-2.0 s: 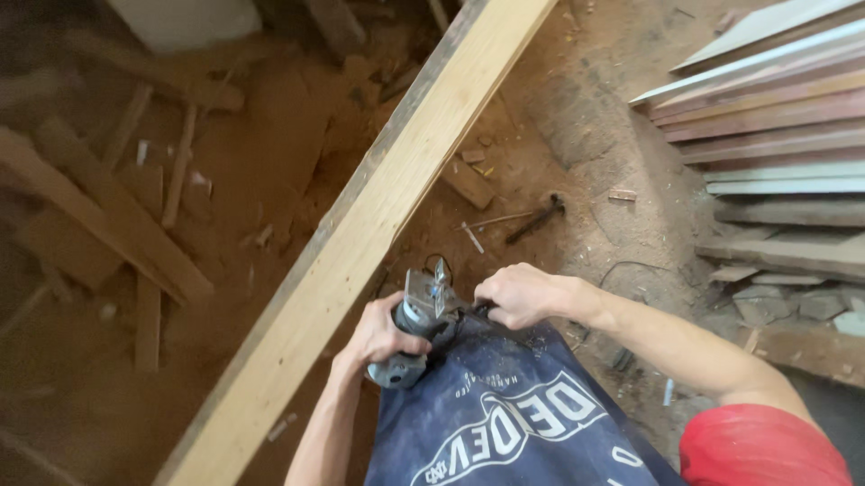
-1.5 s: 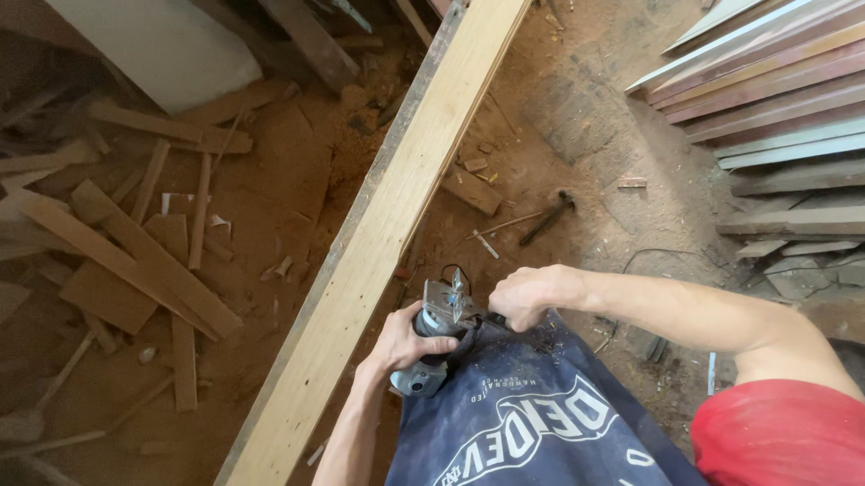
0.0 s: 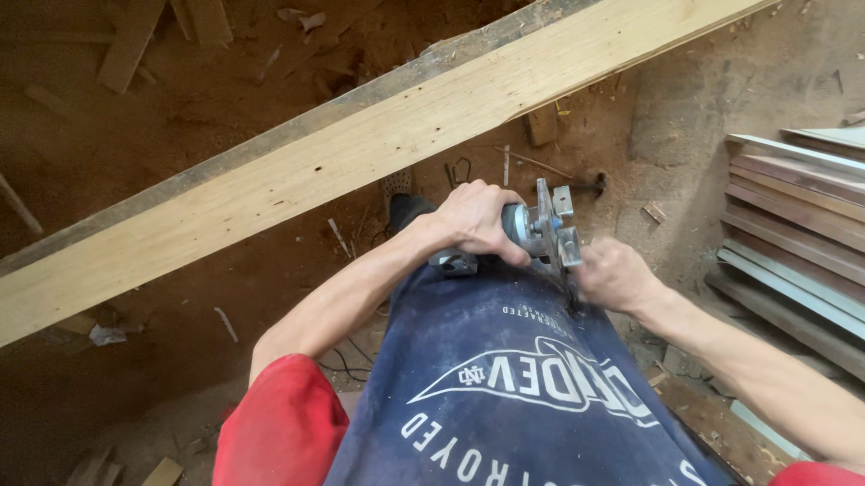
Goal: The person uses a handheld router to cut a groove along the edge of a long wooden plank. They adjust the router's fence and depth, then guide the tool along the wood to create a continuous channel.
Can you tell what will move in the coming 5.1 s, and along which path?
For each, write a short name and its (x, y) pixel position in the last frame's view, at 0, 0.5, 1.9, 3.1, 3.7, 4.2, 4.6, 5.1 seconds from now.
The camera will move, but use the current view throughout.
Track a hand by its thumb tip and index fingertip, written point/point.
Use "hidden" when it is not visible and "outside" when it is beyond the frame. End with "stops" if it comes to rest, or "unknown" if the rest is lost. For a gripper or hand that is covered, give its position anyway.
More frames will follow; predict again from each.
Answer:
handheld trim router with metal fence: (514, 229) (510, 227) (554, 205) (563, 195) stops
left hand: (521, 262)/(513, 215) (518, 263)/(517, 209) (594, 232)/(561, 172) (613, 223)/(572, 156) (607, 215)/(555, 144) (604, 209)/(579, 164) (606, 210)/(586, 166) (610, 215)/(590, 170)
right hand: (587, 282)/(582, 265) (574, 282)/(556, 261) (640, 221)/(630, 195) (657, 209)/(648, 184) (658, 203)/(648, 181) (655, 203)/(645, 183) (656, 207)/(648, 188) (658, 212)/(651, 192)

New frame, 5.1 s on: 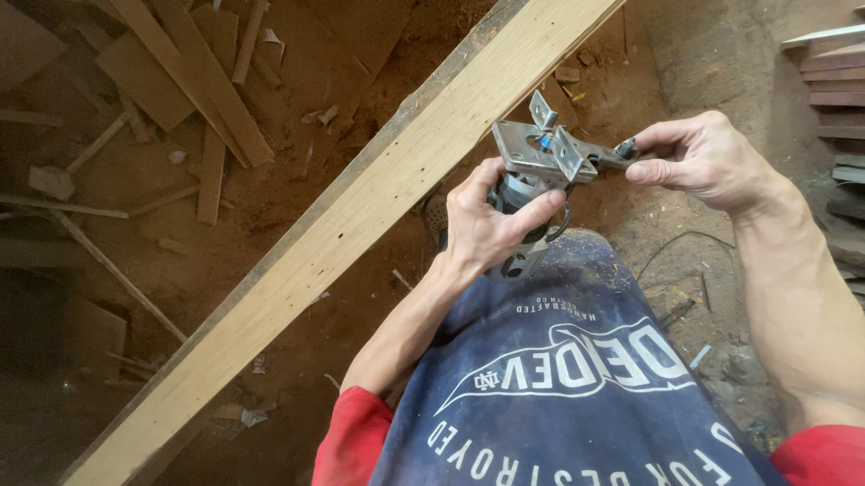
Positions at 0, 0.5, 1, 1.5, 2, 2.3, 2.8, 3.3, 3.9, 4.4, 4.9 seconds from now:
handheld trim router with metal fence: (526, 192) (528, 189) (524, 184) (523, 182) (524, 183) (523, 184) (521, 185) (523, 211) (520, 198) (491, 218) (457, 238)
left hand: (557, 198)/(529, 164) (559, 205)/(524, 163) (554, 191)/(525, 159) (552, 185)/(526, 154) (554, 186)/(527, 152) (554, 189)/(527, 155) (550, 198)/(509, 149) (543, 233)/(507, 174) (517, 220)/(481, 173) (468, 238)/(452, 181) (447, 256)/(470, 202)
right hand: (635, 173)/(626, 155) (637, 165)/(627, 147) (624, 157)/(614, 133) (627, 166)/(623, 147) (629, 166)/(622, 145) (628, 169)/(622, 146) (630, 171)/(615, 135) (601, 196)/(612, 199) (578, 185)/(594, 188) (582, 202)/(573, 212) (538, 218)/(519, 221)

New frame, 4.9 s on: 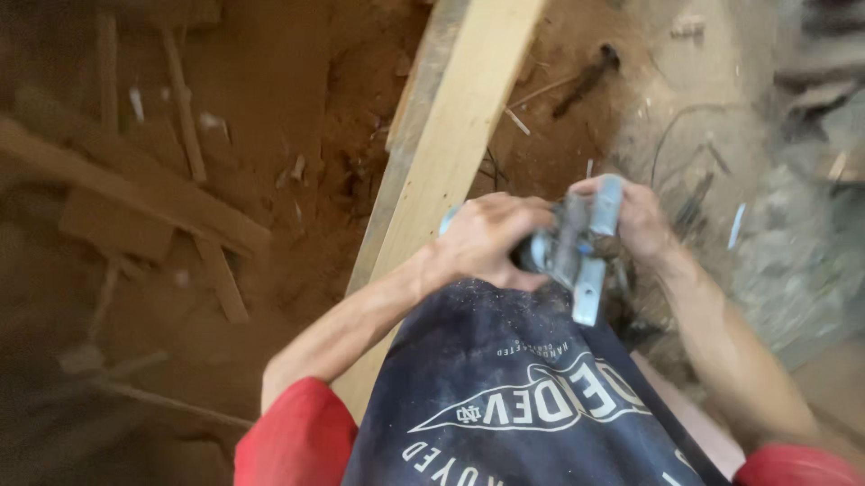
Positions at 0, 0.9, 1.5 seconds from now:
handheld trim router with metal fence: (535, 248) (541, 380) (560, 431)
left hand: (545, 276)/(552, 219) (551, 414)/(569, 393) (568, 435)/(603, 411)
right hand: (601, 192)/(574, 199) (623, 395)/(606, 386) (569, 449)/(531, 393)

